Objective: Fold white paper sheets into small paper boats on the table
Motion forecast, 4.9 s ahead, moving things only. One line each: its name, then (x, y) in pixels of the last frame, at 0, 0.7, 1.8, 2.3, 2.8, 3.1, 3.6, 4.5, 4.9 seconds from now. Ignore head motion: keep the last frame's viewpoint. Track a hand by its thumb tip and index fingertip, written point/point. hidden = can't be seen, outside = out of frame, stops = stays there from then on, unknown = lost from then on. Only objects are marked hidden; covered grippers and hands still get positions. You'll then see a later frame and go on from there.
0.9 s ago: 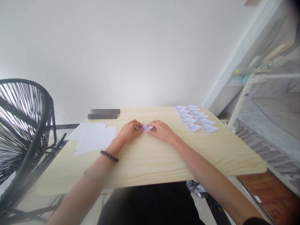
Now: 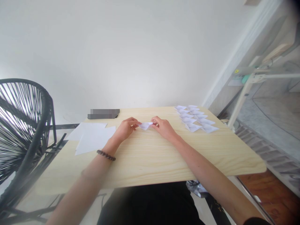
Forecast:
left hand: (138, 125)/(142, 125) (138, 126)/(141, 126) (145, 133)/(144, 129) (144, 133)/(144, 131) (144, 133)/(144, 131) (145, 133)/(144, 132) (144, 134)/(145, 130) (138, 126)/(139, 126) (140, 127)/(141, 126)
right hand: (152, 126)/(150, 122) (152, 126)/(149, 124) (147, 132)/(146, 130) (146, 133)/(147, 132) (146, 133)/(147, 131) (147, 133)/(147, 131) (147, 133)/(147, 131) (151, 127)/(152, 124) (152, 126)/(152, 126)

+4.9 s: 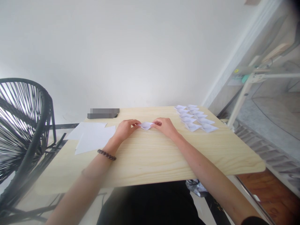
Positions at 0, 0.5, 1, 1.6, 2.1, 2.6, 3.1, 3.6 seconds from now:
small white paper boat: (146, 126) (146, 126) (146, 126) (149, 122) (165, 106) (186, 100) (205, 107) (203, 108)
left hand: (140, 126)/(141, 125) (140, 126)/(141, 123) (140, 126)/(141, 123) (139, 126)/(140, 128) (139, 127)/(140, 128) (143, 126)/(143, 128) (150, 127)/(152, 127) (151, 128)/(153, 127)
right hand: (152, 125)/(152, 126) (154, 123)/(152, 125) (154, 123)/(152, 125) (158, 119)/(155, 121) (173, 103)/(172, 103) (194, 99)/(193, 100) (214, 107)/(214, 107) (209, 106)/(209, 106)

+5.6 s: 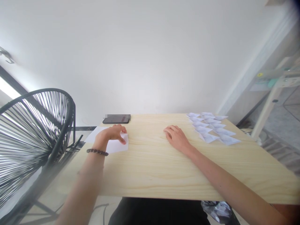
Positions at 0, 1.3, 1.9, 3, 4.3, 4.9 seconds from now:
white paper sheet: (112, 141) (143, 140) (153, 141) (155, 133) (156, 138) (157, 139)
left hand: (124, 142)/(126, 133) (145, 131)/(147, 122) (151, 130)/(147, 131) (151, 132)/(154, 132) (152, 131)/(153, 131) (153, 131)/(154, 132)
right hand: (168, 133)/(164, 132) (163, 131)/(160, 128) (161, 134)/(161, 136) (164, 132)/(159, 131) (162, 133)/(160, 130) (162, 131)/(160, 130)

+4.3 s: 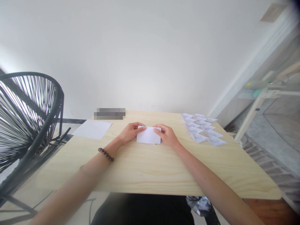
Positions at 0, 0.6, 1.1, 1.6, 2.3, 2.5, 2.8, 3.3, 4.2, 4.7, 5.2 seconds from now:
white paper sheet: (149, 135) (149, 136) (149, 136) (149, 136) (149, 136) (149, 137) (149, 137) (149, 137) (148, 142) (147, 140) (145, 138)
left hand: (146, 128)/(146, 128) (146, 128)/(147, 129) (147, 128)/(147, 129) (147, 129)/(147, 129) (147, 129)/(148, 130) (147, 129)/(147, 130) (147, 130)/(148, 130) (147, 130)/(147, 131) (150, 133)/(149, 134) (149, 131)/(148, 132) (146, 128)/(145, 130)
right hand: (155, 131)/(153, 128) (156, 128)/(153, 128) (155, 130)/(153, 130) (154, 130)/(153, 130) (154, 131)/(153, 130) (154, 131)/(153, 130) (154, 131)/(153, 130) (154, 132)/(153, 132) (152, 134)/(151, 136) (155, 133)/(154, 136) (160, 132)/(159, 135)

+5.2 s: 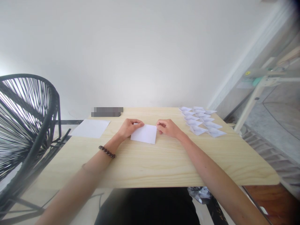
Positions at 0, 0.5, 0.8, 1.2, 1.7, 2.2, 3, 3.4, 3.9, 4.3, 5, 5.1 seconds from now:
white paper sheet: (144, 134) (147, 136) (146, 137) (146, 138) (153, 135) (148, 140) (151, 141) (150, 141) (148, 141) (147, 139) (145, 135) (146, 136)
left hand: (144, 124)/(143, 126) (147, 128)/(147, 127) (147, 128)/(147, 129) (145, 129)/(146, 130) (140, 125)/(141, 128) (146, 130)/(146, 131) (145, 132)/(143, 135) (143, 132)/(141, 136) (145, 130)/(145, 132) (146, 130)/(147, 132) (144, 127)/(143, 130) (145, 128)/(144, 130)
right hand: (159, 127)/(158, 130) (151, 127)/(149, 128) (151, 129)/(148, 129) (150, 129)/(148, 130) (156, 127)/(154, 128) (151, 130)/(149, 131) (153, 131)/(151, 132) (153, 131)/(151, 132) (151, 131)/(149, 132) (151, 130)/(150, 130) (156, 125)/(154, 129) (152, 128)/(152, 129)

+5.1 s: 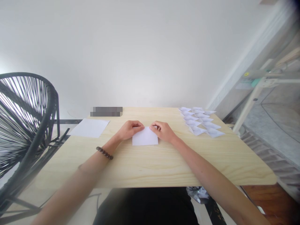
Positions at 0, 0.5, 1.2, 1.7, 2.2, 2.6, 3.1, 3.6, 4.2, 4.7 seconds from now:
left hand: (144, 128)/(144, 130) (141, 128)/(142, 132) (139, 130)/(138, 134) (142, 128)/(143, 132) (144, 129)/(144, 133) (143, 127)/(142, 132) (144, 131)/(144, 134) (138, 130)/(137, 136) (144, 130)/(145, 129) (142, 132)/(145, 131)

